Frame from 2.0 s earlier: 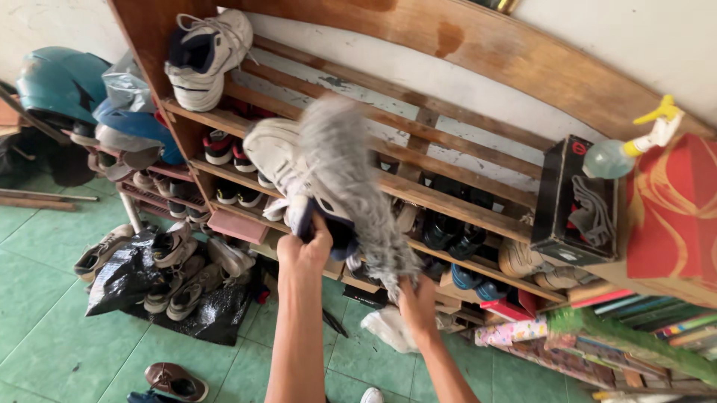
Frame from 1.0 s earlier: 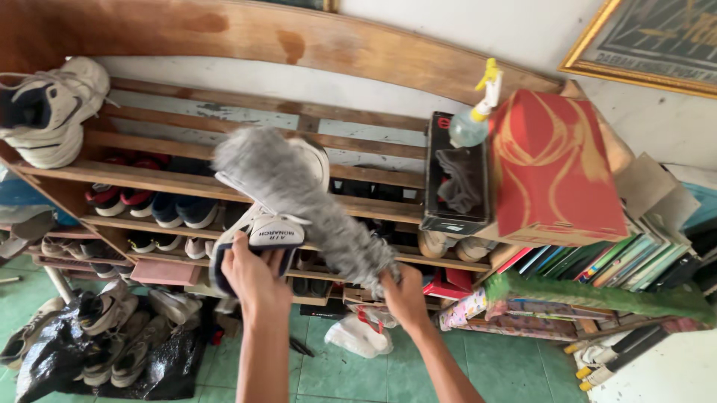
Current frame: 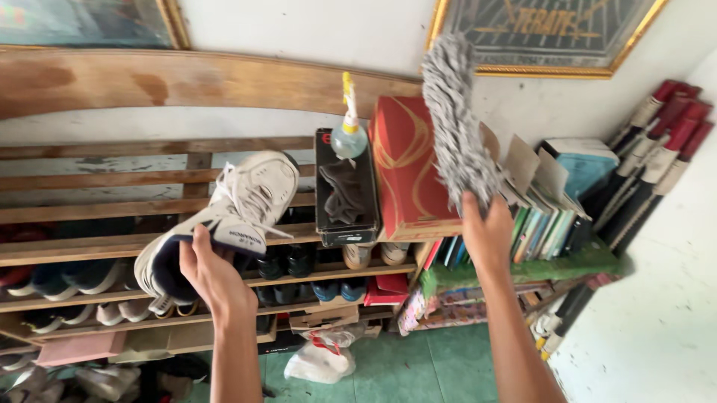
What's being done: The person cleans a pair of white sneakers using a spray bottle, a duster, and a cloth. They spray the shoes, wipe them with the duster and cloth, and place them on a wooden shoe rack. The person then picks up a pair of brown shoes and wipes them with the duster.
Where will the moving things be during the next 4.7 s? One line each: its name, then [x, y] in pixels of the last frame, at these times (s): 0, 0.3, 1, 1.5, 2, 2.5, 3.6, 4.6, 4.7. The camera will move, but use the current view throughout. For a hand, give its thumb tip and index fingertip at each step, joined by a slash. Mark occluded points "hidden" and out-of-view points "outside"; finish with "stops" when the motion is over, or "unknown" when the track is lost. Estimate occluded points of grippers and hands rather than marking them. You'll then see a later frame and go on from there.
white sneaker with navy lining: [222, 224] [219, 206] [191, 211] [140, 235] [125, 304] [111, 307] [96, 314] [103, 317] [104, 315]
fluffy grey duster: [459, 123] [432, 121] [414, 124] stops
spray bottle with yellow nozzle: [350, 129] [350, 129] [355, 129] [329, 113] [240, 227] [229, 314] [217, 299] [227, 290] [230, 308]
left hand: [197, 228]/[200, 218] [181, 219]/[173, 216] [167, 228]/[149, 220] [61, 294]/[82, 271] [63, 334]/[76, 328] [54, 340]/[81, 310] [43, 347]/[73, 325] [49, 344]/[72, 327] [49, 344]/[71, 328]
right hand: [468, 195]/[479, 187] [440, 188]/[472, 155] [353, 139]/[378, 120] [334, 97]/[338, 95] [216, 203]/[203, 188] [176, 325]/[176, 311] [159, 311]/[173, 298] [187, 331]/[186, 323] [196, 353]/[195, 345]

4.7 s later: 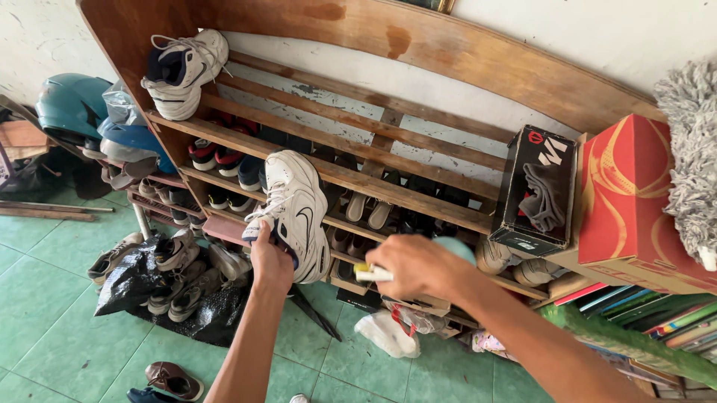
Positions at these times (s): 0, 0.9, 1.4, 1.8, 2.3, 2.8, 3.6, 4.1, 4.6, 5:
white sneaker with navy lining: [296, 216] [301, 217] [301, 216] [304, 208] [331, 179] [380, 161] [409, 175] [391, 187] [370, 194] [355, 186]
spray bottle with yellow nozzle: [426, 263] [422, 249] [417, 292] [420, 266] [464, 207] [567, 129] [567, 146] stops
dark grey cloth: [541, 199] [541, 199] [541, 199] [541, 199] [541, 199] [541, 199] [538, 190] [505, 185] [402, 218] [370, 225]
left hand: [262, 221]/[270, 215] [274, 223]/[264, 211] [274, 220]/[266, 210] [272, 207]/[275, 199] [298, 175]/[303, 170] [350, 151]/[356, 150] [380, 161]/[389, 164] [357, 174]/[365, 176] [328, 197]/[342, 195] [307, 202]/[326, 198]
right hand: [389, 287]/[383, 279] [377, 236]/[377, 227] [378, 284]/[374, 274] [385, 243]/[387, 237] [463, 181]/[464, 191] [575, 105]/[576, 115] [512, 212]/[537, 194] [505, 186]/[498, 176] [411, 249]/[395, 219] [385, 255]/[364, 225]

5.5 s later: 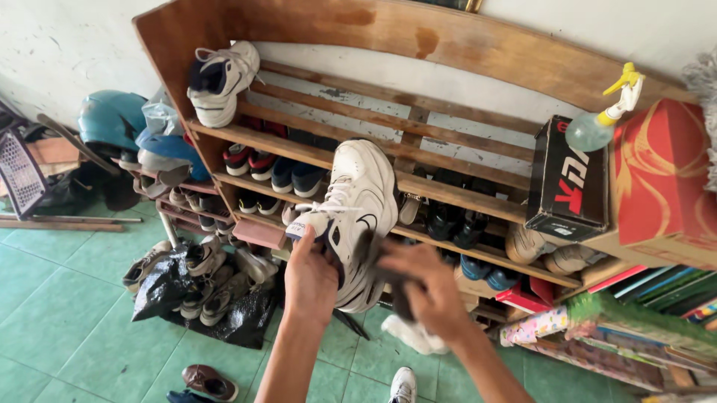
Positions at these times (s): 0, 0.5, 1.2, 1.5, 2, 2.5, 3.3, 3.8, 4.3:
white sneaker with navy lining: [356, 215] [354, 243] [385, 230] [385, 231] [391, 223] [402, 227] [432, 231] [438, 227] [431, 224]
dark grey cloth: [383, 269] [392, 289] [425, 290] [460, 275] [463, 275] [457, 299] [484, 275] [461, 277] [444, 282]
left hand: [308, 227]/[323, 217] [307, 251]/[328, 242] [339, 244]/[353, 235] [341, 249]/[360, 234] [347, 246]/[363, 230] [357, 255]/[376, 238] [391, 268]/[403, 253] [400, 265]/[398, 245] [391, 256]/[390, 237]
right hand: [402, 280]/[379, 255] [418, 291]/[397, 264] [429, 313]/[416, 271] [456, 284]/[444, 249] [453, 296]/[433, 265] [455, 328]/[432, 306] [480, 298]/[468, 266] [474, 305]/[452, 265] [458, 306]/[433, 275]

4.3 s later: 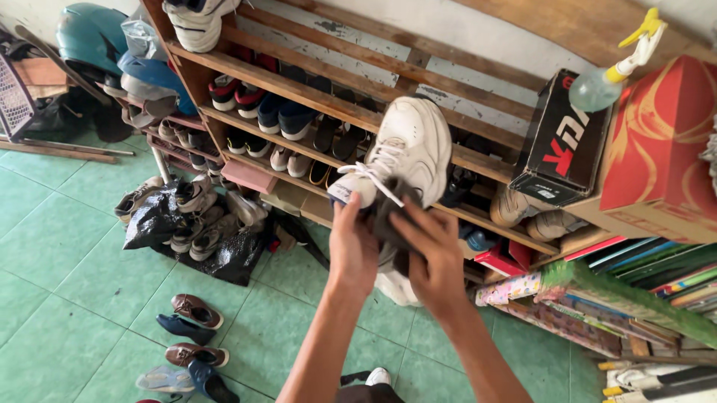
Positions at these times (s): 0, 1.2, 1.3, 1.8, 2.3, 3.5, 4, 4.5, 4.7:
white sneaker with navy lining: [401, 166] [370, 164] [372, 176] [379, 167] [390, 173] [357, 176] [346, 169] [333, 172] [326, 172]
dark grey cloth: [394, 218] [435, 210] [435, 146] [451, 156] [437, 169] [380, 258] [394, 245] [369, 227] [399, 259]
left hand: [354, 196]/[357, 178] [339, 197]/[322, 168] [352, 202]/[339, 170] [338, 192]/[337, 168] [346, 192]/[352, 177] [299, 206]/[321, 188] [290, 195]/[307, 181] [280, 200]/[300, 180] [270, 200]/[289, 181]
right hand: [419, 252]/[396, 219] [446, 214]/[429, 182] [451, 182]/[435, 145] [455, 184]/[455, 150] [447, 203]/[438, 163] [406, 280]/[376, 248] [414, 257]/[401, 227] [394, 260]/[377, 232] [413, 282]/[396, 261]

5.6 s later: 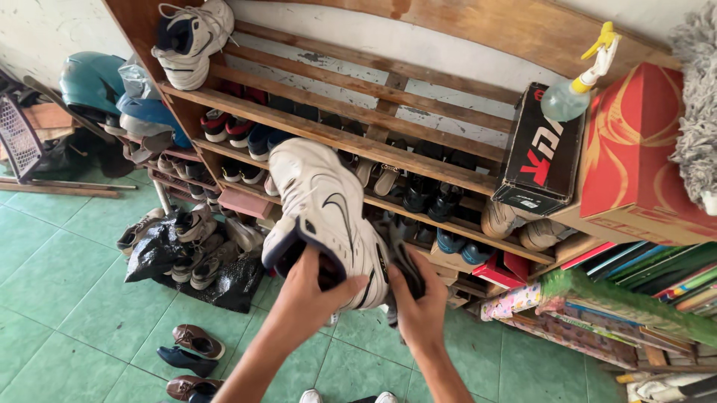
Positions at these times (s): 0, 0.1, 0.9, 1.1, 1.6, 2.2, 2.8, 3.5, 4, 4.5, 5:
white sneaker with navy lining: [323, 218] [317, 222] [295, 217] [307, 231] [313, 228] [308, 213] [306, 198] [411, 117] [395, 125] [347, 127] [332, 121]
spray bottle with yellow nozzle: [574, 92] [574, 92] [574, 92] [574, 92] [574, 92] [574, 92] [574, 92] [574, 92] [565, 86] [480, 112] [460, 90]
dark grey cloth: [401, 266] [396, 264] [343, 251] [356, 270] [369, 243] [355, 282] [357, 241] [562, 133] [555, 139] stops
left hand: [361, 275]/[335, 239] [351, 274]/[332, 245] [308, 231]/[309, 215] [301, 229]/[304, 216] [317, 226]/[316, 211] [335, 249]/[337, 232] [326, 236]/[328, 220] [410, 143]/[415, 127] [396, 140]/[392, 134] [344, 149]/[337, 142] [326, 150]/[325, 137]
right hand: [392, 270]/[401, 248] [390, 257]/[395, 236] [366, 289]/[337, 252] [382, 303]/[353, 272] [402, 286]/[373, 259] [395, 300]/[365, 266] [382, 264]/[364, 233] [543, 153]/[569, 130] [573, 60]/[576, 60] [434, 121]/[440, 114] [425, 103]/[434, 96]

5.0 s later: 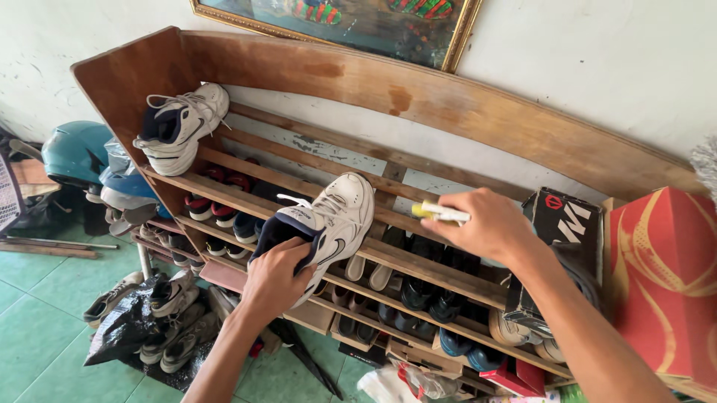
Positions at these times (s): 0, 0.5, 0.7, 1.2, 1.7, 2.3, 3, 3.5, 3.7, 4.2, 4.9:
white sneaker with navy lining: [323, 233] [323, 233] [332, 231] [388, 222] [399, 226] [390, 233] [358, 274] [338, 270] [339, 265] [345, 293] [335, 262]
spray bottle with yellow nozzle: [465, 227] [465, 248] [469, 224] [595, 210] [596, 220] [603, 221] stops
dark grey cloth: [574, 280] [574, 280] [574, 280] [574, 280] [574, 280] [555, 260] [421, 235] [388, 265] [382, 229] [407, 293] [378, 228]
left hand: [314, 268]/[314, 250] [308, 270]/[312, 252] [314, 271]/[317, 255] [369, 251]/[371, 238] [378, 259]/[380, 244] [364, 270]/[369, 256] [356, 259]/[350, 267] [330, 266]/[317, 258] [337, 268]/[322, 257] [326, 279]/[310, 257] [305, 253]/[289, 241]
right hand: [425, 227]/[436, 213] [424, 249]/[432, 226] [431, 224]/[450, 205] [595, 175]/[600, 175] [563, 233]/[612, 221] [545, 260]/[553, 239] [405, 245]/[421, 226] [407, 280]/[388, 249] [405, 249]/[385, 221] [434, 303]/[397, 281] [399, 257]/[383, 230]

